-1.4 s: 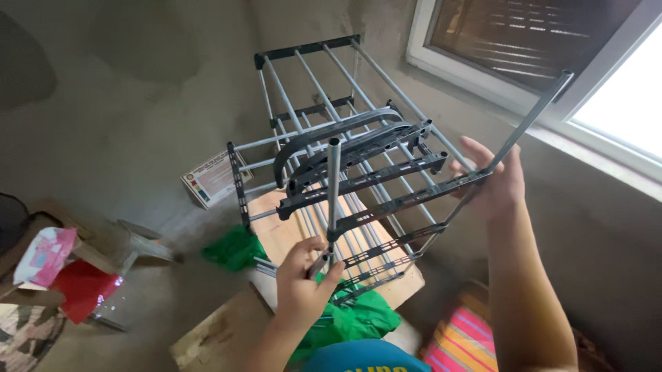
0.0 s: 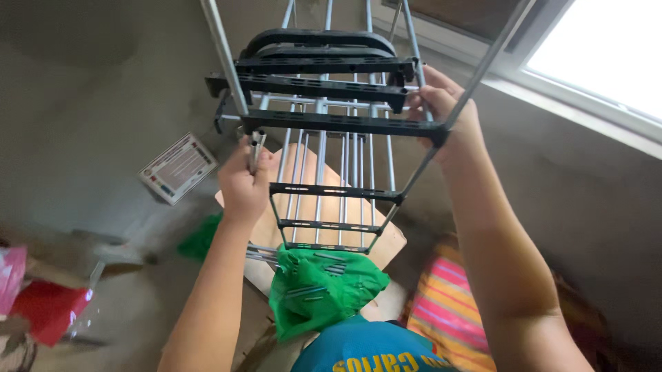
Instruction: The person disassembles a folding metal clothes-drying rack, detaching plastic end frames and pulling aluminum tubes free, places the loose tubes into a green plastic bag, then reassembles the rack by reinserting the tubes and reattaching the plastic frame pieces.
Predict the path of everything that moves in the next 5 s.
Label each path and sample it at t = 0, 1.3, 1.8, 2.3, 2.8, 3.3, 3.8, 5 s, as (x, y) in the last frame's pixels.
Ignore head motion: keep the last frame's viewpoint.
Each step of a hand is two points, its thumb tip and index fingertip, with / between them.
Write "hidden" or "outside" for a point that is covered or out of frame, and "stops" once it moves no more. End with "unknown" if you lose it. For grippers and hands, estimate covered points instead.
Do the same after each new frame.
metal tube rack with black plastic frames: (326, 124) (348, 134) (351, 128) (351, 136) (353, 149) (363, 134) (331, 132) (314, 120)
short silver metal tube: (258, 151) (239, 115) (319, 204) (306, 211) (290, 221) (227, 163) (191, 98) (164, 108)
short silver metal tube: (252, 154) (235, 116) (314, 205) (302, 214) (288, 225) (224, 166) (187, 100) (159, 112)
left hand: (265, 152)/(266, 157) (241, 122)/(239, 106) (324, 198)/(322, 188) (316, 205)/(316, 205) (299, 214)/(296, 225) (239, 158)/(240, 156) (202, 99)/(205, 96) (177, 104)/(176, 97)
right hand: (425, 90)/(413, 64) (355, 128)/(362, 114) (348, 137)/(357, 123) (488, 153)/(486, 154) (514, 84)/(485, 99) (555, 125)/(517, 145) (484, 190)/(447, 193) (423, 203)/(400, 191)

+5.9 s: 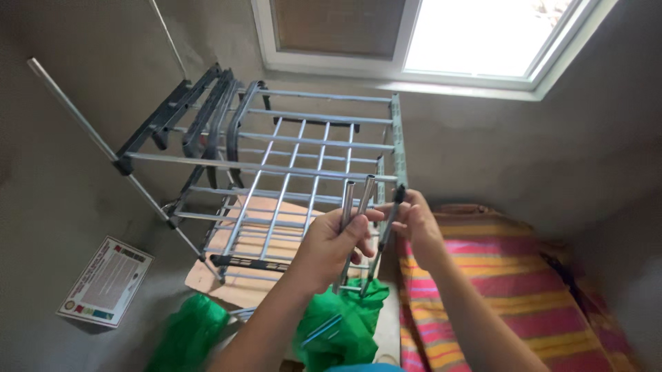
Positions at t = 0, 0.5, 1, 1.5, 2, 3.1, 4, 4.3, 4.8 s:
short silver metal tube: (359, 219) (398, 189) (407, 148) (405, 134) (437, 57) (408, 55) stops
short silver metal tube: (343, 232) (378, 187) (379, 138) (366, 138) (384, 109) (391, 121) (388, 119) (391, 102) (400, 100)
left hand: (364, 218)/(380, 221) (399, 165)/(404, 173) (402, 121)/(399, 142) (386, 110)/(389, 131) (400, 123)/(380, 120) (409, 127)/(383, 134) (405, 124)/(384, 132) (395, 107)/(379, 100) (406, 119)/(395, 85)
right hand: (419, 204)/(396, 192) (411, 203)/(384, 201) (433, 189)/(399, 190) (424, 169)/(420, 137) (445, 48)/(438, 50) (401, 51)/(404, 54) (398, 66)/(399, 63) (409, 96)/(406, 79) (404, 100)/(397, 97)

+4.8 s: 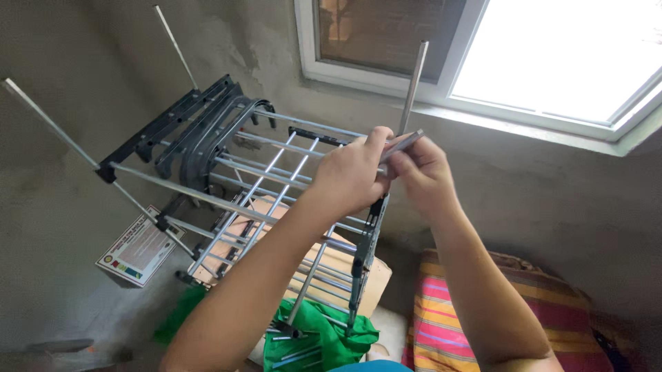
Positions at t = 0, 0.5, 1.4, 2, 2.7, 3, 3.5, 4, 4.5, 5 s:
short silver metal tube: (388, 153) (450, 169) (384, 214) (321, 229) (346, 218) (364, 214) (356, 218) (362, 234) stops
left hand: (387, 179)/(384, 136) (371, 222)/(360, 194) (369, 278)/(353, 238) (358, 280)/(347, 240) (353, 279)/(342, 229) (350, 270)/(335, 225) (346, 270)/(330, 221) (293, 294)/(265, 256) (219, 284)/(192, 256) (145, 196)/(111, 179)
right hand: (394, 154)/(388, 148) (485, 142)/(476, 145) (429, 193)/(424, 184) (358, 218)/(364, 205) (354, 234)/(356, 215) (358, 231)/(368, 199) (359, 248)/(372, 206) (395, 285)/(400, 240) (402, 320)/(408, 283) (449, 268)/(414, 249)

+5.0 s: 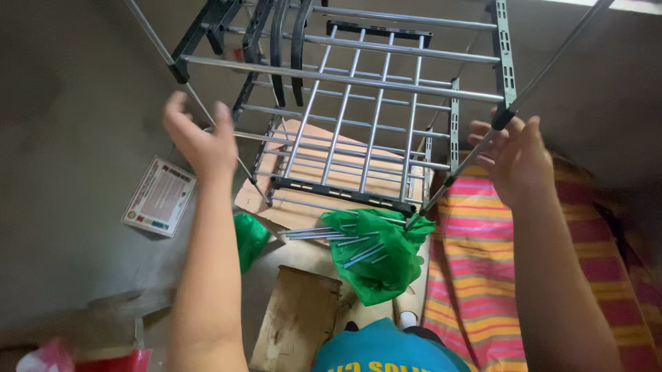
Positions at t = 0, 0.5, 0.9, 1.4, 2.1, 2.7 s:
metal tube rack with black plastic frames: (346, 103) (339, 113) (329, 117) (313, 131) (275, 190) (274, 258)
short silver metal tube: (559, 54) (537, 71) (533, 66) (548, 79) (470, 245) (417, 356)
left hand: (220, 109)/(181, 94) (185, 74)/(198, 80) (129, 73)/(150, 65) (33, 90)/(77, 116) (25, 160)/(84, 135) (77, 272)/(133, 242)
right hand: (539, 121)/(495, 117) (535, 95)/(493, 86) (534, 85)/(498, 82) (571, 64)/(530, 104) (582, 211)/(524, 194) (466, 333)/(435, 312)

